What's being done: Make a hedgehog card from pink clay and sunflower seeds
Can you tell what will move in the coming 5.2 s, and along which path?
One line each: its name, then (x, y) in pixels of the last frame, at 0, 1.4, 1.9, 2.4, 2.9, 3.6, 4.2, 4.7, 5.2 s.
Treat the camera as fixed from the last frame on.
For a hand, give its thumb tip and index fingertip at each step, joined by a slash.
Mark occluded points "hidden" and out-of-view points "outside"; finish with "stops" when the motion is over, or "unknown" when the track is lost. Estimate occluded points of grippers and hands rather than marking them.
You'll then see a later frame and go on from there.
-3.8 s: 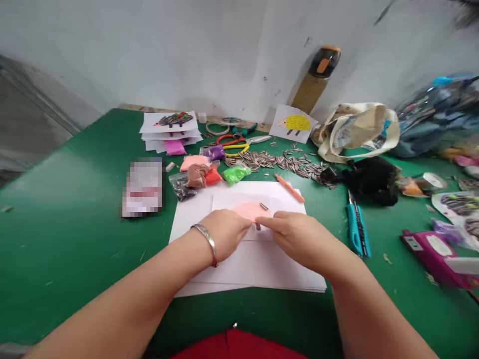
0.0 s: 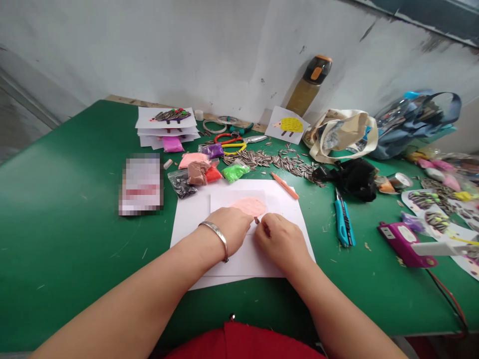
striped sunflower seed: hidden hidden hidden hidden hidden (265, 214) (263, 218) (263, 226) (260, 223)
right hand: (266, 225)/(266, 233) (262, 223)/(264, 231) (264, 223)/(267, 232) (264, 223)/(267, 232) (263, 224)/(267, 233) (271, 219)/(271, 226) (270, 223)/(264, 219) (270, 227)/(266, 231) (266, 225)/(262, 227)

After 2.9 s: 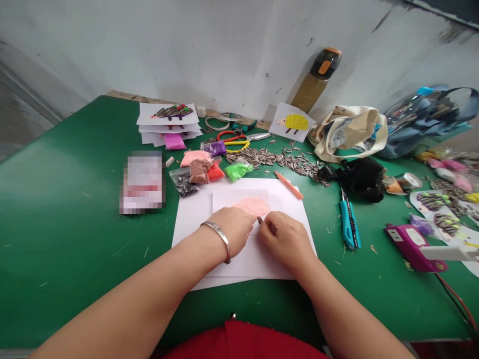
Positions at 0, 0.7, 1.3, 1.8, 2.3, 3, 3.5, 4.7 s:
striped sunflower seed: hidden (269, 214) (266, 218) (266, 226) (263, 223) (264, 222) (263, 223) (269, 213)
left hand: (251, 226)/(247, 233) (252, 224)/(254, 225) (252, 226)/(253, 228) (252, 225)/(251, 230) (252, 226)/(253, 227) (252, 225)/(253, 225) (252, 225)/(252, 228) (251, 226)/(254, 230)
right hand: (266, 224)/(270, 233) (274, 219)/(274, 226) (274, 223)/(267, 218) (273, 227)/(269, 231) (270, 225)/(265, 227) (271, 225)/(266, 228) (270, 226)/(265, 228) (276, 217)/(272, 217)

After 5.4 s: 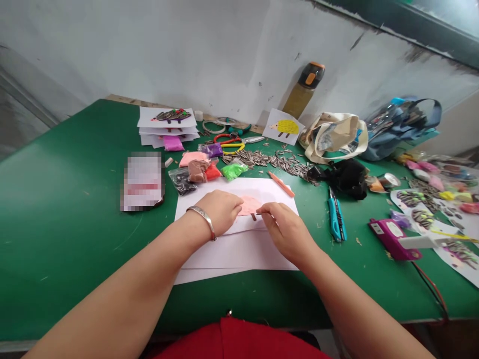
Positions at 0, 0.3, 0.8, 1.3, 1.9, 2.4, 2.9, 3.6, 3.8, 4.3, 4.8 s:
left hand: (240, 207)/(237, 214) (239, 206)/(234, 216) (238, 208)/(232, 219) (248, 185)/(247, 201) (245, 175)/(252, 190) (240, 173)/(256, 190) (256, 189)/(253, 202) (254, 191)/(248, 201) (255, 186)/(247, 205) (253, 192)/(247, 202) (254, 191)/(246, 201)
right hand: (266, 214)/(259, 215) (262, 218)/(253, 218) (265, 218)/(257, 217) (275, 206)/(270, 208) (262, 207)/(252, 205) (235, 209)/(228, 211) (258, 193)/(248, 197) (252, 195)/(243, 193) (251, 195)/(243, 193) stops

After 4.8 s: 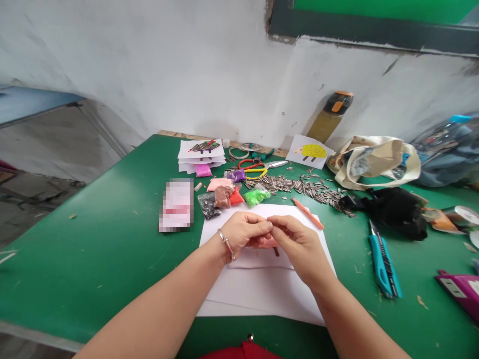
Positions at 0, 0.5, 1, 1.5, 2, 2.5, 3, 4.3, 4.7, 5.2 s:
left hand: (278, 225)/(270, 233) (278, 222)/(267, 237) (280, 222)/(269, 236) (278, 219)/(269, 235) (279, 221)/(273, 236) (280, 226)/(272, 237) (279, 219)/(272, 236) (278, 215)/(273, 241) (263, 211)/(258, 225) (263, 217)/(254, 233)
right hand: (272, 227)/(266, 222) (274, 227)/(267, 224) (277, 227)/(269, 224) (277, 227)/(268, 226) (274, 228)/(267, 226) (275, 227)/(266, 223) (274, 230)/(266, 223) (276, 228)/(269, 231) (269, 239)/(263, 244) (266, 249)/(266, 256)

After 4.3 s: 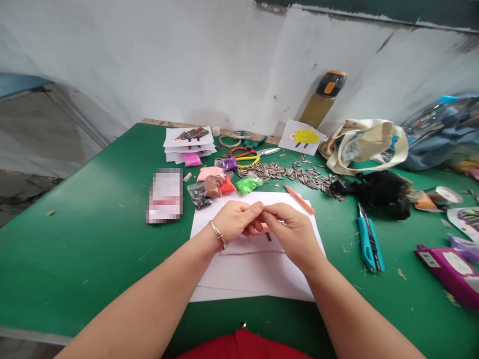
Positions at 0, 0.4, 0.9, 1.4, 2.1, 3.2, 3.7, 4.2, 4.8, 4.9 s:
left hand: (268, 201)/(263, 227) (253, 198)/(249, 213) (254, 205)/(245, 221) (251, 216)/(245, 227) stops
right hand: (266, 214)/(259, 217) (260, 225)/(254, 231) (257, 235)/(257, 242) (259, 236)/(256, 245) (256, 241)/(255, 248) (267, 253)/(255, 256) (265, 258)/(252, 258) (267, 256)/(252, 252) stops

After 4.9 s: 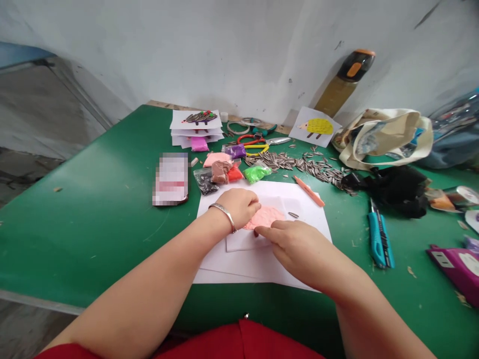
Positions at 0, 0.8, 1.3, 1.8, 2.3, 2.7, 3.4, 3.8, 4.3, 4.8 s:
right hand: (275, 240)/(259, 238) (281, 244)/(259, 234) (276, 245)/(259, 239) (275, 249)/(259, 233) (271, 254)/(257, 236) (272, 255)/(256, 243) (259, 249)/(252, 236) (259, 249)/(251, 233) (260, 248)/(252, 231) (263, 248)/(256, 231)

